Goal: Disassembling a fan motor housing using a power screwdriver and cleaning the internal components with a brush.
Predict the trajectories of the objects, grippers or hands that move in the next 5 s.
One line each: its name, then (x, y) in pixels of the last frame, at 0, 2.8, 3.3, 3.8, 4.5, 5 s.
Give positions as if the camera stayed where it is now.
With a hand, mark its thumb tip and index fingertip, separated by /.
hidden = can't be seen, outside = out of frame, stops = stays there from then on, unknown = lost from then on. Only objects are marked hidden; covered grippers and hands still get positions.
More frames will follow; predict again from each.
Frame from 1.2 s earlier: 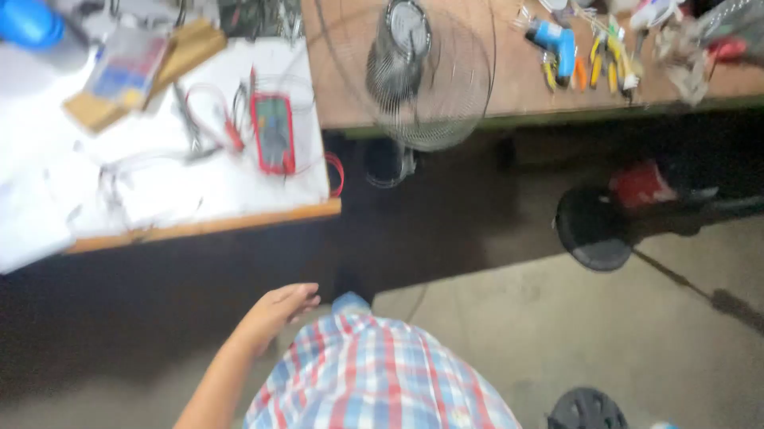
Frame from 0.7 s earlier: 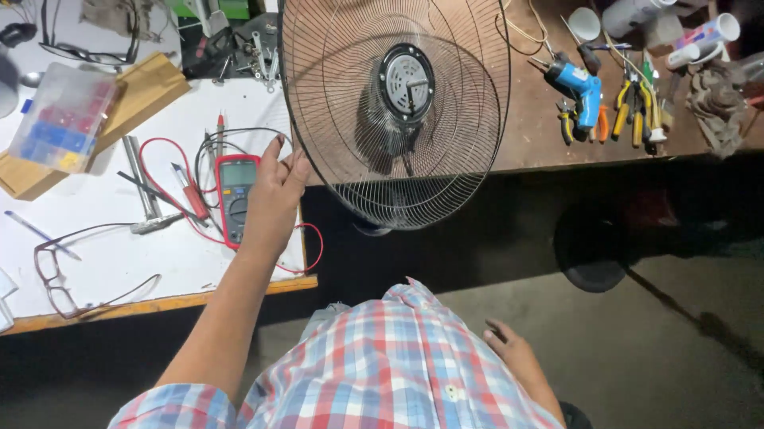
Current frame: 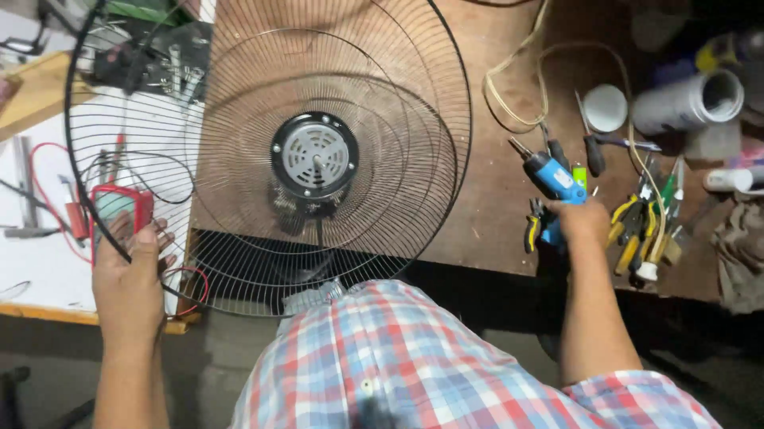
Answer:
black wire fan guard: (292, 143) (312, 140) stops
blue power screwdriver: (559, 186) (401, 193) (399, 197) (402, 199) (420, 196) (381, 153)
small silver screw: (351, 166) (351, 166) (353, 159) hidden hidden (328, 163)
right hand: (548, 204)/(570, 207) (424, 241)/(444, 204) (418, 241)/(441, 203) (418, 240)/(443, 201) (439, 236)/(463, 207) (403, 183)/(428, 163)

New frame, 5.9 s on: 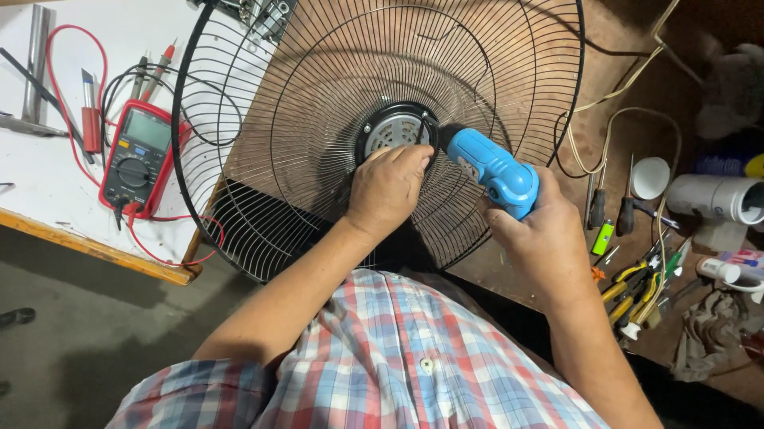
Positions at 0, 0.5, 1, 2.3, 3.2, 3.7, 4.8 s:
blue power screwdriver: (494, 169) (497, 168) (496, 169) (500, 168) (445, 188) (438, 191) (437, 186)
left hand: (426, 160)/(431, 153) (416, 155)/(429, 145) (414, 120)/(425, 114) (421, 114)/(423, 121) (374, 187)/(386, 158) (374, 153)/(388, 141) (370, 153)/(369, 128)
right hand: (484, 203)/(515, 182) (489, 207)/(515, 178) (484, 204)/(516, 177) (486, 203)/(518, 182) (440, 234)/(474, 194) (428, 235)/(469, 193) (432, 233)/(468, 189)

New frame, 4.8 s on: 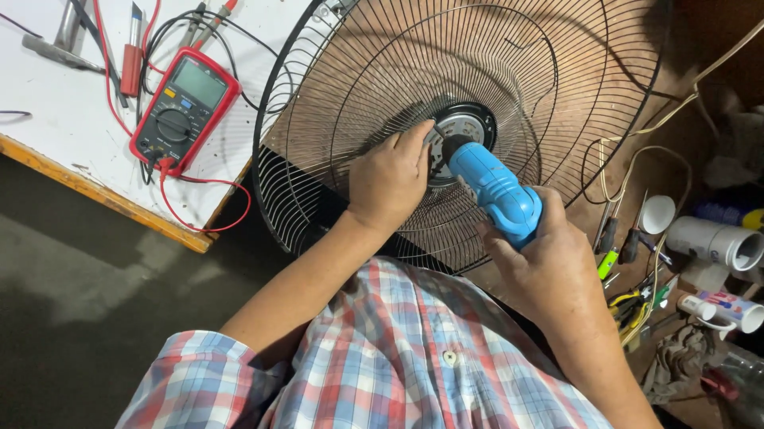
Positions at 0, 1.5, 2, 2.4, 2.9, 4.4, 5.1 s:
blue power screwdriver: (495, 191) (514, 166) (486, 244) (469, 249) (469, 247) stops
left hand: (424, 147)/(429, 122) (443, 131)/(440, 132) (419, 184)/(419, 205) (425, 189)/(436, 193) (426, 188)/(432, 192) (410, 182)/(414, 174) (408, 175)/(412, 176)
right hand: (486, 237)/(523, 198) (510, 209)/(506, 155) (483, 286)/(511, 248) (465, 291)/(497, 251) (465, 289)/(498, 251) (465, 290)/(495, 249) (467, 290)/(493, 247)

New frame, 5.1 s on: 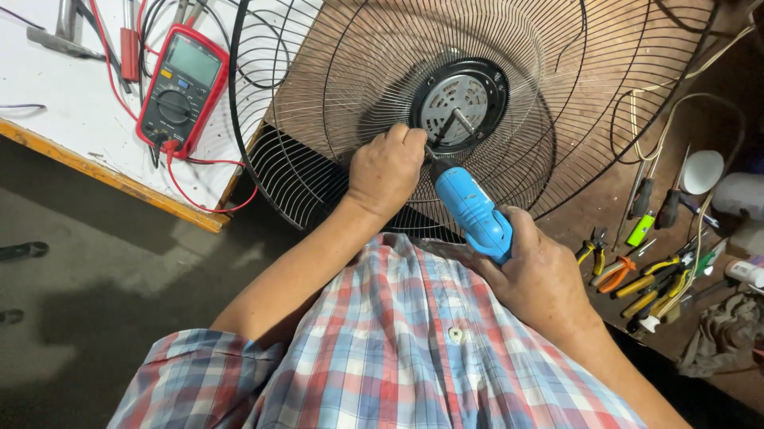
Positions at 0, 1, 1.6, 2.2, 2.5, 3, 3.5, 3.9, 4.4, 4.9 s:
black wire fan guard: (461, 98) (461, 98) (464, 111) (464, 119) (455, 137) (462, 133) (486, 132) (497, 135) stops
blue power screwdriver: (473, 211) (610, 232) (577, 225) stops
small silver screw: hidden hidden hidden hidden hidden (275, 382) (308, 374) (312, 364) (308, 363) (311, 354)
left hand: (413, 142)/(417, 143) (423, 142)/(409, 142) (335, 225)/(337, 223) (285, 300)/(287, 302) (260, 316)/(262, 320) (272, 385)/(275, 380) (305, 376)/(309, 372) (309, 364)/(313, 362) (305, 359)/(308, 357) (310, 359)/(309, 352)
right hand: (478, 259)/(505, 213) (611, 243)/(595, 241) (504, 212)/(502, 203) (508, 208)/(506, 179) (501, 217)/(500, 188) (499, 216)/(492, 190) (505, 220)/(500, 194) stops

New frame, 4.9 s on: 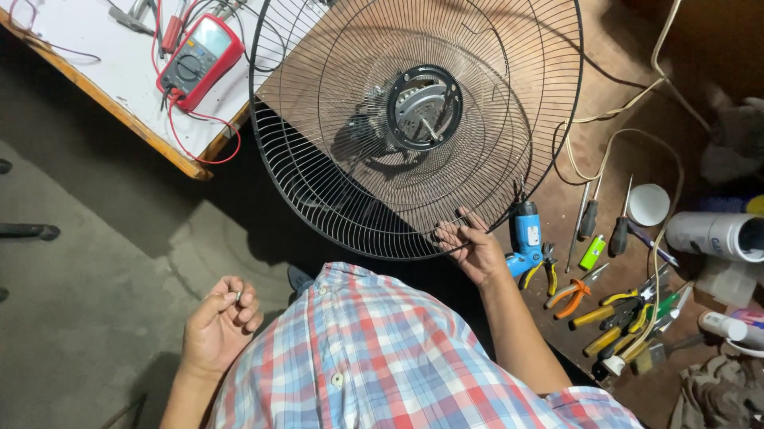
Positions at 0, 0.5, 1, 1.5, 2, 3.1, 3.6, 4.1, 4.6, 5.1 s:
black wire fan guard: (423, 104) (423, 105) (429, 108) (405, 111) (310, 116) outside outside hidden hidden hidden
small silver screw: (238, 296) (244, 290) (234, 299) (222, 308) hidden hidden hidden hidden hidden hidden
left hand: (235, 299)/(236, 293) (243, 290)/(246, 288) (244, 290)/(248, 285) (222, 308)/(223, 305) (155, 325)/(160, 321) unknown
right hand: (460, 228)/(457, 209) (460, 230)/(457, 213) (464, 238)/(462, 216) (462, 245)/(464, 224) (399, 246)/(399, 225) outside outside (121, 249)/(136, 247) (15, 314)/(34, 288) (232, 306)/(235, 299)

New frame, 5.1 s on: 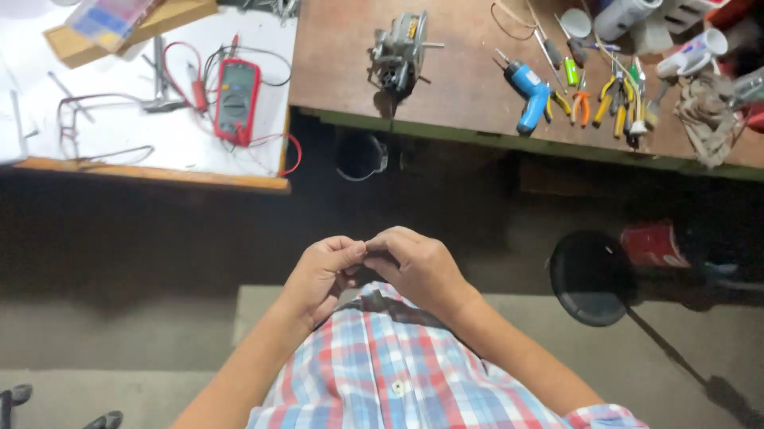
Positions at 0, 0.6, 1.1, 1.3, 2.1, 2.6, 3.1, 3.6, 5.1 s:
left hand: (368, 247)/(363, 255) (427, 105)/(425, 116) (410, 86)/(408, 101) (396, 92)/(394, 105) (377, 97)/(375, 111) (379, 96)/(377, 112) (378, 92)/(378, 108) (375, 93)/(376, 107) (417, 76)/(415, 84)
right hand: (367, 258)/(368, 248) (430, 105)/(430, 100) (417, 86)/(416, 83) (420, 89)/(419, 88) (416, 85)/(418, 83) (416, 83)/(416, 87) (418, 78)/(412, 98) (417, 79)/(417, 92) (426, 75)/(425, 65)

